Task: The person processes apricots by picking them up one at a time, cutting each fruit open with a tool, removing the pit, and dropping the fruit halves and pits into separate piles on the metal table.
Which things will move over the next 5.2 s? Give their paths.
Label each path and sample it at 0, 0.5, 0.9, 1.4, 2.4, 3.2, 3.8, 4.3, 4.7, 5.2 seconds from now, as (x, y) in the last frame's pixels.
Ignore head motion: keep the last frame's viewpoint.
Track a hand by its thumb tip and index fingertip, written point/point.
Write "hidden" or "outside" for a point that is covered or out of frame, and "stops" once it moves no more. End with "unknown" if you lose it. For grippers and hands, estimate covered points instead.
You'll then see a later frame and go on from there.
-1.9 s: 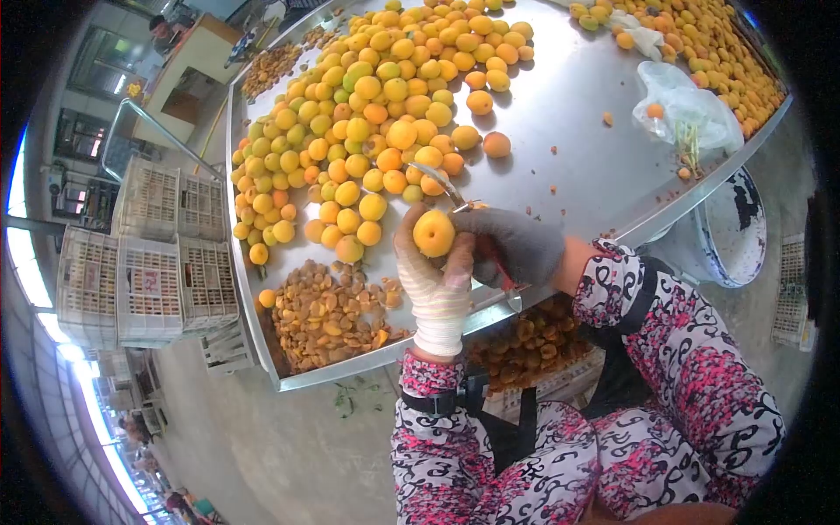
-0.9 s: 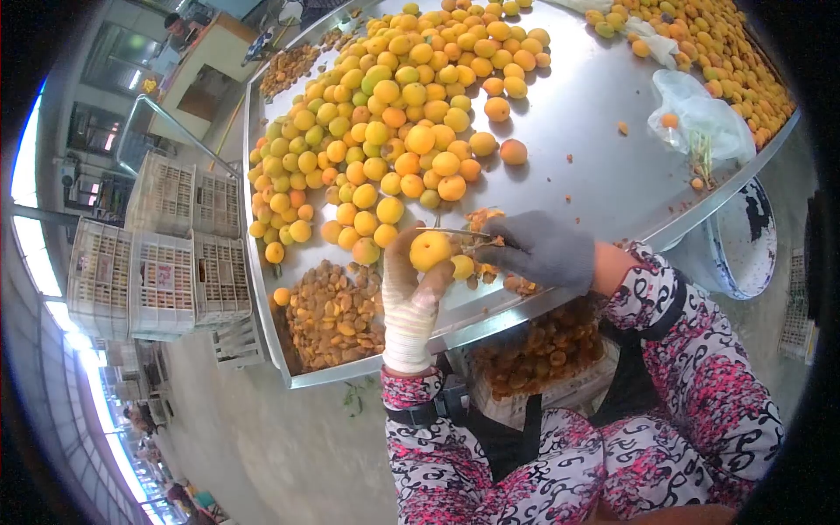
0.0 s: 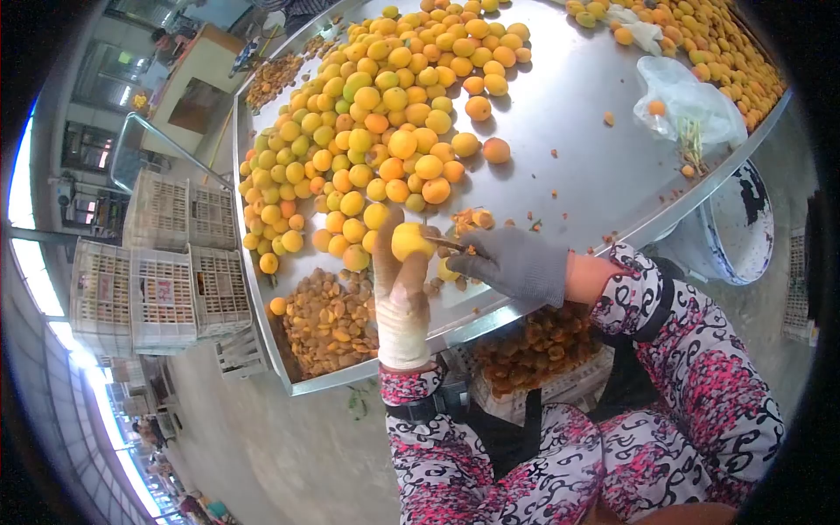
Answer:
curved knife with red handle: (465, 248) (457, 246) (451, 250) (451, 255) (466, 194) (477, 188) (464, 283) (479, 203) (468, 224) (507, 143)
large yellow apricot: (412, 243) (415, 242) (408, 234) (415, 237) (460, 246) (457, 243) (424, 251) (446, 232) (459, 264) (476, 256)
left hand: (408, 252)/(403, 214) (437, 246)/(419, 219) (390, 249)/(419, 222) (386, 241)/(419, 224) (482, 246)/(440, 215) (440, 232)/(450, 207) (392, 265)/(425, 222) (450, 245)/(433, 210) (454, 258)/(457, 235) (495, 256)/(472, 234)
right hand: (453, 266)/(465, 257) (445, 263)/(455, 255) (437, 265)/(447, 261) (439, 268)/(451, 253) (436, 209)/(441, 215) (441, 199)/(453, 198) (456, 316)/(458, 295) (458, 225)/(458, 229) (457, 232)/(469, 225) (464, 157)/(456, 157)

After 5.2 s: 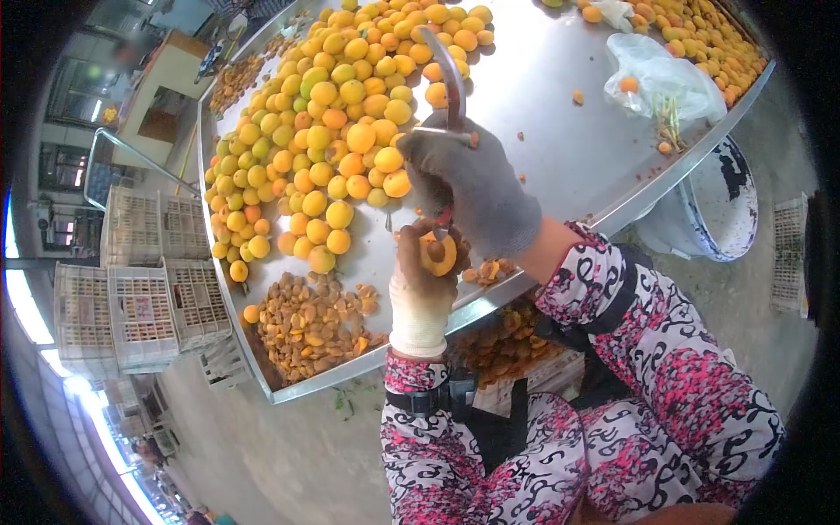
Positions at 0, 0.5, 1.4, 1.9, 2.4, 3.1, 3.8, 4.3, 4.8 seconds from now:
curved knife with red handle: (455, 131) (468, 128) (430, 165) (451, 138) (419, 227) (414, 224) (433, 173) (435, 168) (425, 190)
large yellow apricot: (438, 252) (444, 261) (445, 268) (438, 277) (445, 290) (407, 256) (480, 328) hidden hidden
small greenish-yellow apricot: hidden hidden hidden hidden hidden hidden (411, 266) (411, 266) (394, 248)
left hand: (459, 251)/(432, 229) (454, 255)/(429, 221) (461, 263)/(442, 233) (449, 270)/(438, 241) (448, 264)/(431, 239) (386, 231)/(405, 218) (485, 341)/(501, 313) (422, 278)/(400, 252) (390, 260)/(392, 228)
right hand: (408, 152)/(401, 151) (415, 137)/(433, 170) (395, 171)/(413, 194) (412, 146)/(434, 175) (372, 267)/(368, 248) (393, 237)/(416, 224) (413, 195)/(426, 184) (413, 189)/(432, 189) (405, 212)/(417, 218)

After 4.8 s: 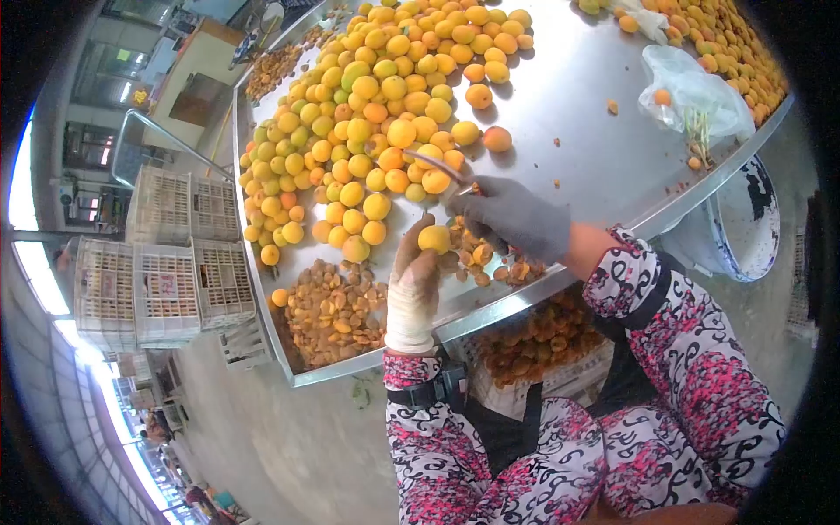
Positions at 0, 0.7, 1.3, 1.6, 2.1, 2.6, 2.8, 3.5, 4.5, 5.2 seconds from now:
curved knife with red handle: (469, 186) (459, 203) (470, 194) (466, 193) (470, 196) (479, 255) (480, 258) (461, 255) (454, 255) (482, 197)
small greenish-yellow apricot: (434, 240) (423, 250) (428, 235) (447, 231) (418, 246) (405, 262) (407, 261) (413, 233) (411, 240) (430, 246)
left hand: (430, 251)/(432, 221) (410, 252)/(385, 226) (448, 248)/(423, 217) (455, 245)/(429, 204) (431, 258)/(409, 221) (406, 279)/(404, 234) (407, 278)/(405, 235) (395, 240)/(419, 211) (391, 240)/(412, 215) (420, 259)/(421, 216)
right hand: (449, 206)/(458, 213) (445, 221)/(453, 230) (450, 209)/(463, 222) (450, 210)/(453, 232) (446, 211)/(459, 228) (463, 276)/(479, 265) (464, 280)/(484, 269) (445, 272)/(440, 252) (438, 273)/(440, 259) (452, 231)/(467, 211)

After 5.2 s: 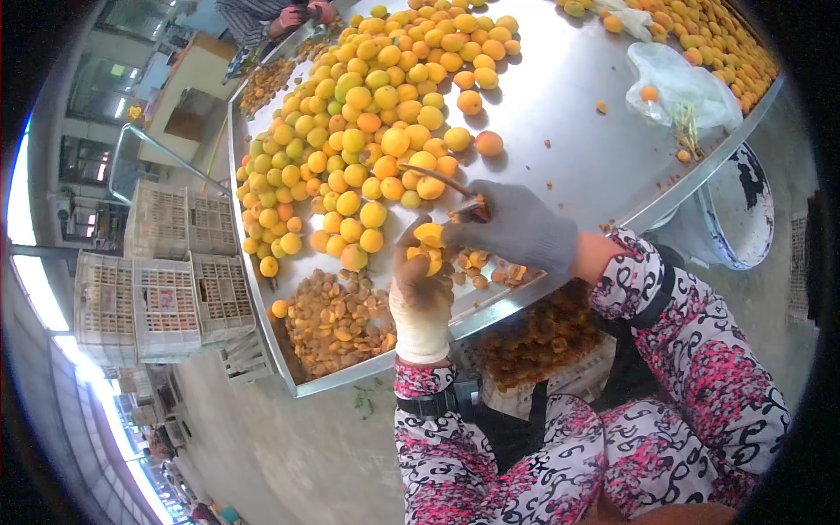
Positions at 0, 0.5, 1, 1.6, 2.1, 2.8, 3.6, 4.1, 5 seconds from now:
curved knife with red handle: (474, 199) (469, 211) (480, 189) (495, 124) (483, 176) (507, 134) (486, 153) (419, 290) (460, 205)
small greenish-yellow apricot: (425, 249) (441, 251) (406, 271) (467, 262) (470, 268) (478, 276) (477, 277) (455, 267) (412, 250)
left hand: (416, 262)/(416, 222) (438, 248)/(444, 224) (390, 260)/(416, 241) (488, 259)/(479, 242) (482, 266)/(462, 227) (475, 251)/(492, 247) (458, 244)/(472, 244) (471, 254)/(456, 237) (398, 238)/(408, 223)
right hand: (446, 234)/(460, 214) (454, 240)/(461, 217) (457, 224)/(462, 219) (459, 125)/(476, 165) (432, 190)/(428, 187) (478, 128)/(482, 174) (444, 177)/(445, 192) (404, 311)/(422, 281) (453, 234)/(456, 242)

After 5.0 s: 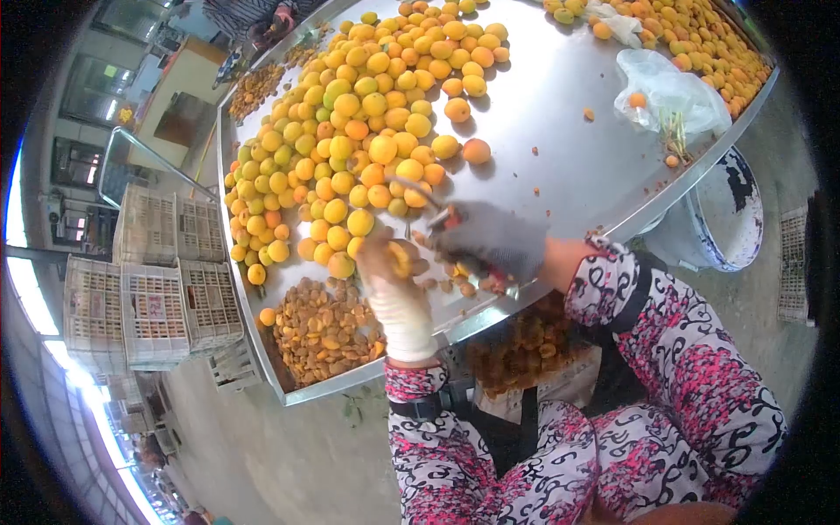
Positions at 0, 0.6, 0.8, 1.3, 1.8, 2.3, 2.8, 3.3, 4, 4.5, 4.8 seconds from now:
curved knife with red handle: (446, 214) (473, 149) (483, 148) (507, 134) (484, 143) (475, 152) (450, 208) (449, 199) (440, 217) (440, 223) (436, 225)
orange apricot: (417, 194) (417, 194) (417, 194) (417, 194) (417, 194) (417, 193) (426, 249) (404, 247) (420, 249) stops
small heap of apricot pits and scraps: (462, 273) (462, 273) (462, 273) (444, 250) (385, 329) hidden hidden hidden hidden hidden hidden
left hand: (385, 247)/(394, 232) (517, 334)/(524, 322) (549, 346)/(556, 325) (512, 256)/(508, 230) (351, 275)/(324, 250) (429, 204)/(397, 190) (424, 266)/(406, 224) (389, 257)/(396, 222) (392, 252)/(419, 222) (393, 255)/(434, 238) (427, 249)/(430, 234)
right hand: (440, 243)/(442, 251) (449, 175)/(464, 184) (460, 165)/(475, 180) (485, 149)/(488, 160) (464, 157)/(471, 172) (459, 169)/(468, 179) (434, 225)/(442, 242) (432, 216)/(443, 230) (431, 225)/(436, 236) (429, 235)/(440, 245) (427, 237)/(439, 244)

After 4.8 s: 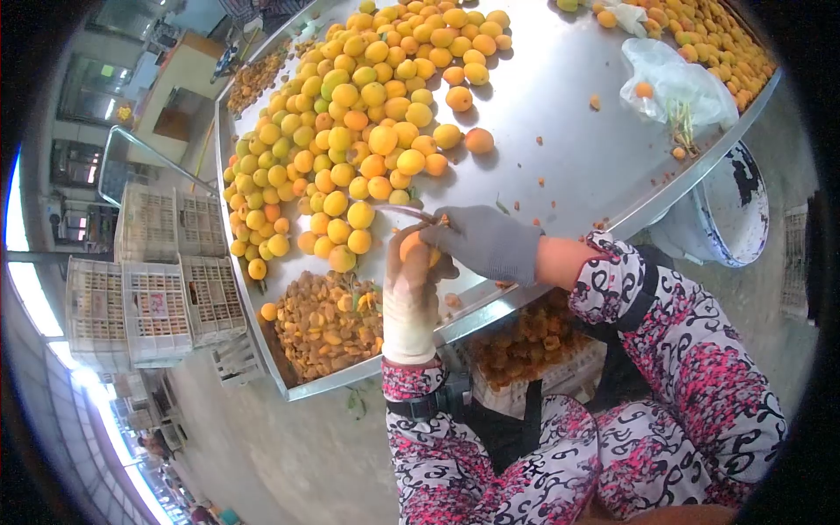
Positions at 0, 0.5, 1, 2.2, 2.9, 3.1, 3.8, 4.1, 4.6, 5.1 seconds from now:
curved knife with red handle: (437, 219) (444, 226) (438, 244) (434, 249) (450, 217) (451, 226) (480, 145) (475, 161) (497, 123) (423, 219)
orange apricot: (419, 249) (390, 243) (388, 239) (397, 239) (437, 260) (412, 257) (439, 252) (472, 247) (459, 252) hidden
left hand: (427, 245)/(431, 228) (375, 252)/(382, 218) (379, 249)/(385, 221) (373, 237)/(405, 217) (457, 255)/(429, 229) (412, 252)/(407, 233) (423, 240)/(444, 221) (452, 232)/(471, 221) (436, 231)/(459, 218) (436, 240)/(436, 216)
right hand: (428, 231)/(440, 238) (431, 240)/(447, 234) (427, 260)/(445, 256) (418, 271)/(422, 262) (427, 245)/(446, 265) (434, 243)/(438, 263) (440, 180)/(458, 204) (423, 173)/(420, 177) (474, 103)/(486, 146) (437, 246)/(442, 229)

